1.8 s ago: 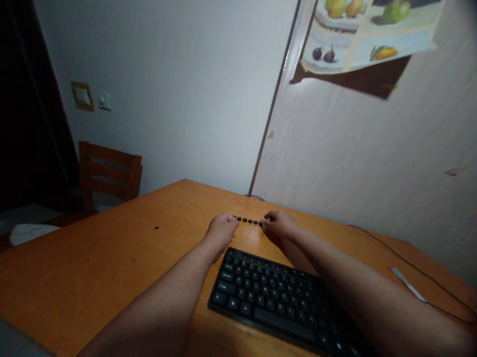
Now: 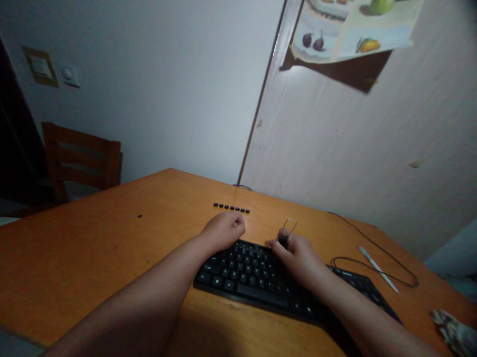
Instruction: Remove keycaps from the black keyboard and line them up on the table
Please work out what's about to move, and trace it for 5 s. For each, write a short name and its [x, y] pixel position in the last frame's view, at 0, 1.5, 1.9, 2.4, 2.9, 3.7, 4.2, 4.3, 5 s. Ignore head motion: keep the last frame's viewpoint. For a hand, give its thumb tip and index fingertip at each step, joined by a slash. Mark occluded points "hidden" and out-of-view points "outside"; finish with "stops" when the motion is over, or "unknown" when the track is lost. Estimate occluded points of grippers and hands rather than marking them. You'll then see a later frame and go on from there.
wire keycap puller with black handle: [283, 239] [300, 231] [290, 237] [280, 241] [274, 240] [264, 212] stops
black keycap: hidden [275, 240] [266, 238] [261, 234] [258, 233] [255, 213] stops
left hand: [241, 228]/[242, 232] [258, 240]/[259, 237] [266, 242]/[264, 242] [259, 237]/[260, 226] [259, 232]/[257, 225] [229, 210]/[228, 213] stops
right hand: [272, 243]/[275, 248] [283, 229]/[289, 237] [273, 236]/[269, 236] [266, 240]/[265, 232] [264, 239]/[258, 236] [258, 215]/[256, 214] stops

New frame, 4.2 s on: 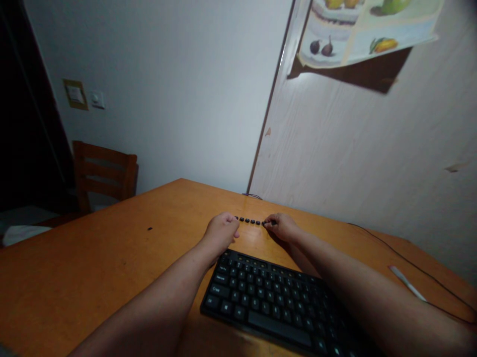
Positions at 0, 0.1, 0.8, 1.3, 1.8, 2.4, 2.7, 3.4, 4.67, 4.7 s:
wire keycap puller with black handle: [274, 222] [273, 222] [276, 220] [318, 233] [352, 255] [335, 255] [322, 257] [305, 256] [323, 249] [323, 249]
left hand: [239, 224]/[237, 227] [239, 224]/[237, 227] [238, 222]/[237, 225] [237, 221]/[237, 224] [250, 217]/[248, 218] [281, 258]/[275, 261] [280, 261]/[275, 265] [280, 263]/[276, 269] [282, 266]/[277, 270] [282, 266]/[277, 270]
right hand: [266, 226]/[265, 226] [266, 226]/[265, 226] [268, 224]/[267, 223] [306, 232]/[304, 233] [340, 254]/[333, 253] [321, 251]/[323, 264] [309, 255]/[318, 269] [297, 259]/[301, 268] [308, 253]/[312, 266] [309, 252]/[312, 264]

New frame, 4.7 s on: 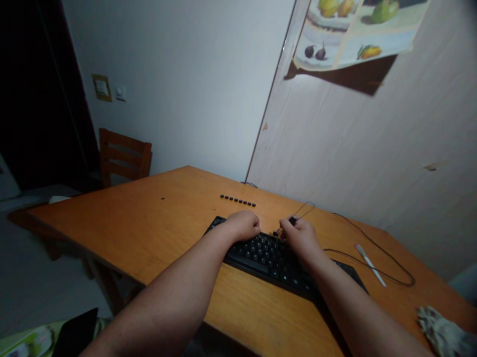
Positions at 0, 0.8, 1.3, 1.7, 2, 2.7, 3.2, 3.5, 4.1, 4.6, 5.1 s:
wire keycap puller with black handle: [292, 220] [290, 219] [278, 229] [275, 211] [266, 205] [265, 206] [286, 199] [305, 216] [299, 226] [295, 229] [291, 229]
black keycap: [276, 233] [271, 223] [267, 223] [265, 211] [260, 207] stops
left hand: [259, 231]/[257, 235] [269, 224]/[268, 216] [268, 224]/[266, 213] [231, 191]/[230, 195] [222, 190]/[222, 192] [228, 188]/[227, 192] [232, 189]/[232, 193] [250, 199]/[248, 204] [256, 213]/[254, 215] [253, 213]/[253, 215] [263, 227]/[263, 229]
right hand: [281, 222]/[283, 231] [282, 216]/[276, 211] [270, 226]/[267, 224] [267, 214]/[267, 214] [262, 210]/[261, 210] [260, 209]/[259, 209] [275, 198]/[273, 203] [292, 216]/[298, 220] [285, 227]/[288, 233] [283, 231]/[285, 235] [282, 230]/[286, 238]

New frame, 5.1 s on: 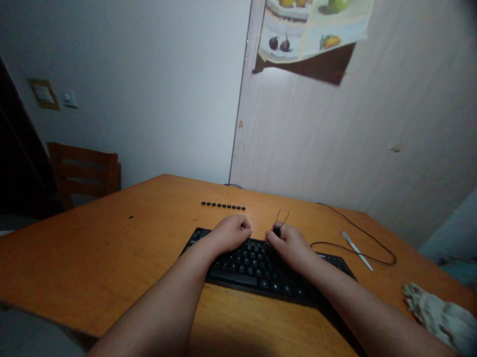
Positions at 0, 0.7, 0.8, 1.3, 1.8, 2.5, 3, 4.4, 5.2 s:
wire keycap puller with black handle: [277, 230] [275, 232] [278, 230] [277, 229] [278, 227] [275, 230] [279, 227] [288, 229] [275, 236]
left hand: [248, 232]/[249, 235] [251, 237]/[250, 242] [251, 237]/[250, 242] [251, 237]/[249, 243] [253, 240]/[252, 241] stops

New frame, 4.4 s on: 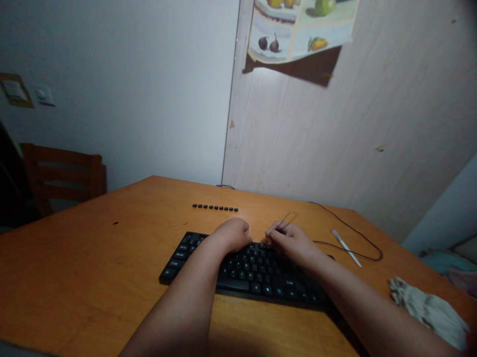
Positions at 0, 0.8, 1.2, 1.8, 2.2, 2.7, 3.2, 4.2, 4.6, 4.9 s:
wire keycap puller with black handle: [279, 230] [267, 238] [273, 231] [279, 230] [274, 233] [268, 237] [267, 236] [284, 225] [276, 245] [275, 246]
right hand: [266, 232]/[270, 238] [261, 242]/[263, 248] [264, 234]/[265, 241] [266, 233]/[272, 240] [263, 235]/[267, 243] [261, 240]/[264, 245] [261, 241]/[264, 246] [271, 223]/[271, 229] [267, 247]/[262, 240] [269, 247]/[264, 246]

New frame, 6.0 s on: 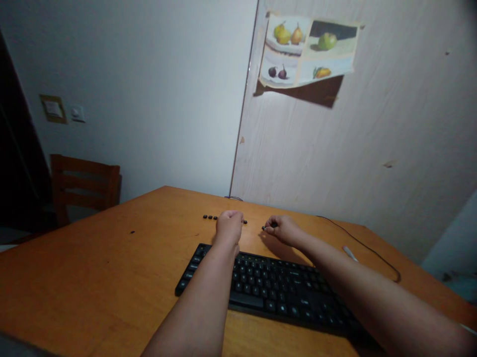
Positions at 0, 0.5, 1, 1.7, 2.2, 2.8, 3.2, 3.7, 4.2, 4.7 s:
wire keycap puller with black handle: [274, 224] [261, 218] [257, 219] [257, 219] [257, 219] [257, 219] [264, 214] [301, 228] [305, 244] [293, 248]
black keycap: [263, 228] [253, 223] stops
left hand: [242, 217]/[243, 218] [232, 214]/[232, 216] [230, 214]/[231, 216] [230, 214]/[231, 217] [230, 214]/[231, 216] [230, 214]/[231, 217] [230, 214]/[231, 216] [239, 216]/[239, 219] [264, 229]/[260, 237] [270, 243]/[265, 250]
right hand: [267, 230]/[267, 230] [256, 225]/[256, 224] [252, 225]/[252, 224] [253, 225]/[253, 224] [252, 225]/[252, 224] [252, 226]/[253, 225] [256, 216]/[257, 219] [287, 230]/[293, 234] [290, 242]/[295, 252] [281, 246]/[285, 257]

